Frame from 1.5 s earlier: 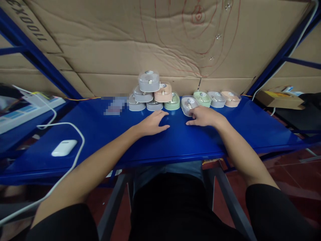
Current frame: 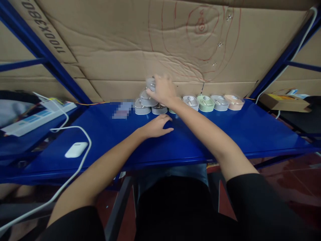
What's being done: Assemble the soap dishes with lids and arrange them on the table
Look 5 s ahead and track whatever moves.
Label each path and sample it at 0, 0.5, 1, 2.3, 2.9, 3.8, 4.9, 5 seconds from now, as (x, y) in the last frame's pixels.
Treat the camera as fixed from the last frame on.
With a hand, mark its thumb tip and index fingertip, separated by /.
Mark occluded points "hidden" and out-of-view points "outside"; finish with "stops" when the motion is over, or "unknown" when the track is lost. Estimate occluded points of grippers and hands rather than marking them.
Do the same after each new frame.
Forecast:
gray slotted soap dish tray: (152, 88) (177, 124) (175, 125) (176, 123) (179, 134) stops
clear lid with sticker: (151, 83) (177, 120) (179, 118) (202, 118) (202, 118) (182, 127) (178, 130) (180, 131)
cream soap dish base: hidden (177, 132) (177, 133) (179, 135) (166, 120) stops
left hand: (173, 129)/(174, 122) (168, 130)/(171, 112) (171, 134)/(172, 113) (172, 137)/(176, 113) (162, 130)/(164, 114) (164, 129)/(165, 117) (164, 129)/(165, 115) (165, 130)/(166, 114)
right hand: (149, 90)/(153, 80) (181, 134)/(173, 113) (181, 128)/(178, 109) (175, 131)/(174, 114) (179, 142)/(175, 123) (182, 138)/(174, 118) (180, 146)/(171, 122) (182, 146)/(172, 122)

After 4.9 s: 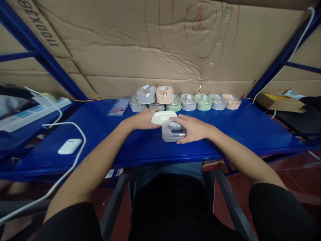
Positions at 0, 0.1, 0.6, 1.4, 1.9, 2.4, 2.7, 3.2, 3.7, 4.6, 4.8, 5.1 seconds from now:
gray slotted soap dish tray: (174, 133) (175, 133) (181, 118) (178, 123) (215, 83) (227, 92) (227, 92) (229, 94) stops
clear lid with sticker: (175, 129) (176, 129) (182, 114) (179, 120) (217, 80) (228, 90) (227, 89) (229, 90) stops
cream soap dish base: (163, 117) (164, 118) (170, 124) (178, 131) hidden hidden hidden hidden hidden hidden hidden hidden
peach slotted soap dish tray: (165, 95) (165, 95) (165, 95) (165, 95) (165, 95) (165, 95) (165, 95) (161, 94) (173, 96) (171, 120) (162, 118) (167, 120)
clear lid with sticker: (165, 90) (165, 90) (165, 90) (165, 90) (165, 90) (165, 90) (165, 90) (161, 89) (174, 92) (188, 111) (191, 113) (191, 117)
cream soap dish base: hidden hidden hidden hidden hidden hidden hidden hidden hidden (171, 127) (163, 125) (168, 128)
left hand: (161, 128)/(163, 114) (162, 128)/(163, 112) (176, 132)/(172, 109) (174, 133)/(175, 114) (168, 123)/(168, 110) (169, 125)/(168, 112) (169, 125)/(169, 112) (170, 128)/(171, 116) (169, 125)/(168, 111) (168, 130)/(166, 112) (161, 128)/(162, 115) (164, 132)/(166, 117)
right hand: (177, 144)/(168, 120) (178, 144)/(168, 120) (182, 130)/(176, 105) (183, 138)/(173, 112) (208, 95)/(221, 75) (223, 97)/(235, 89) (220, 91)/(233, 83) (157, 100)/(165, 85) (173, 103)/(177, 92) (183, 123)/(180, 103) (193, 124)/(189, 105) (190, 129)/(186, 110)

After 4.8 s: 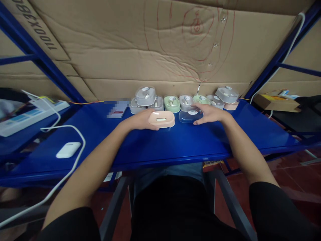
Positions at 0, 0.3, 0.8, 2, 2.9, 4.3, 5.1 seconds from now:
peach slotted soap dish tray: (161, 120) (167, 122) (170, 123) (178, 132) (171, 134) (169, 135) (166, 135)
clear lid with sticker: (191, 114) (190, 118) (199, 118) (193, 108) (174, 129) (170, 130) (167, 130)
cream soap dish base: (162, 127) (167, 129) (170, 131) (164, 118) stops
left hand: (160, 130)/(161, 116) (164, 133)/(166, 118) (168, 135)/(169, 111) (162, 127)/(160, 110) (161, 127)/(161, 113) stops
right hand: (192, 125)/(188, 106) (189, 130)/(185, 111) (169, 134)/(168, 118) (188, 122)/(188, 106) (172, 141)/(167, 123) (172, 144)/(164, 123) (166, 144)/(159, 127)

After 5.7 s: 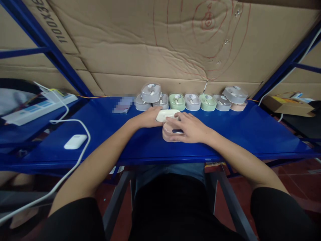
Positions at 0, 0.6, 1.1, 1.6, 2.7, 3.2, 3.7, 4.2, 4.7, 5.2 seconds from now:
peach slotted soap dish tray: (172, 132) (172, 131) (171, 131) (172, 131) (179, 124) (180, 121) (220, 85) (215, 94) (219, 95) (224, 96)
clear lid with sticker: (173, 127) (173, 126) (172, 126) (173, 126) (180, 121) (181, 117) (221, 82) (215, 91) (219, 91) (224, 92)
left hand: (164, 125)/(165, 114) (165, 125)/(166, 114) (165, 124)/(166, 116) (165, 124)/(166, 116) (180, 135)/(179, 113) (175, 130)/(175, 109) (164, 112)/(163, 99) (164, 110)/(161, 97) (157, 98)/(142, 85) (159, 99)/(148, 86)
right hand: (169, 139)/(165, 120) (167, 138)/(166, 120) (167, 137)/(168, 120) (171, 143)/(166, 121) (176, 136)/(174, 112) (184, 133)/(179, 109) (210, 96)/(227, 80) (209, 95)/(223, 92) (197, 101)/(199, 96) (200, 99)/(203, 93)

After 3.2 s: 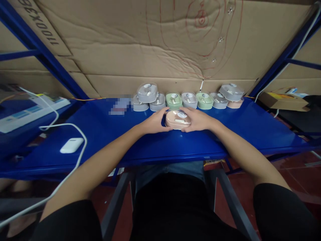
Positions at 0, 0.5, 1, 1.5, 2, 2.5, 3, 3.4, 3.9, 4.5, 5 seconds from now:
peach slotted soap dish tray: (178, 120) (216, 82) (212, 92) (216, 93) (220, 94) (217, 93) stops
clear lid with sticker: (179, 116) (218, 80) (212, 88) (215, 89) (220, 90) (218, 89) stops
gray slotted soap dish tray: (147, 94) (147, 94) (147, 94) (149, 92) (151, 93) (174, 123) (169, 120) (171, 122) (173, 120) (178, 132) (177, 132)
clear lid with sticker: (147, 89) (147, 89) (147, 89) (148, 88) (151, 88) (176, 120) (191, 110) (192, 116) (203, 116) (203, 116) (193, 115)
cream soap dish base: hidden hidden hidden hidden hidden hidden (170, 128) (172, 130) (174, 130) (164, 117) (163, 117)
left hand: (173, 130)/(172, 109) (162, 111)/(160, 99) (161, 110)/(158, 96) (154, 98)/(138, 85) (156, 99)/(144, 86) (172, 134)/(177, 110) (163, 131)/(169, 110) (167, 133)/(170, 110) (167, 132)/(171, 108) (157, 122)/(159, 112) (145, 221)/(147, 219)
right hand: (182, 132)/(176, 108) (207, 94)/(223, 78) (206, 93)/(219, 90) (194, 100)/(196, 95) (197, 97)/(200, 92) (176, 137)/(169, 109) (185, 123)/(187, 108) (186, 129)/(185, 109) (172, 129)/(171, 111) (180, 130)/(178, 116) (192, 124)/(193, 113)

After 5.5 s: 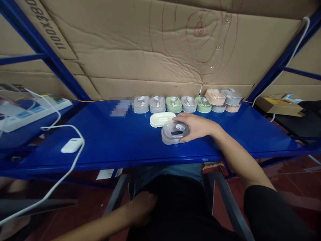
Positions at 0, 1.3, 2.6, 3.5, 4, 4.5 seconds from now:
gray slotted soap dish tray: (174, 134) (172, 134) (174, 126) (171, 125) (172, 124) (196, 92)
clear lid with sticker: (177, 129) (173, 130) (175, 122) (171, 121) (172, 120) (197, 88)
cream soap dish base: (162, 119) (162, 118) (173, 133) (171, 133) (172, 132) hidden
left hand: (146, 219)/(153, 212) (162, 125)/(157, 112) (173, 134)/(173, 115) (165, 131)/(167, 118) (164, 133)/(166, 119) (164, 126)/(164, 120)
right hand: (179, 143)/(169, 122) (175, 146)/(167, 122) (176, 138)/(170, 115) (176, 138)/(168, 115) (176, 135)/(170, 114) (192, 99)/(202, 84)

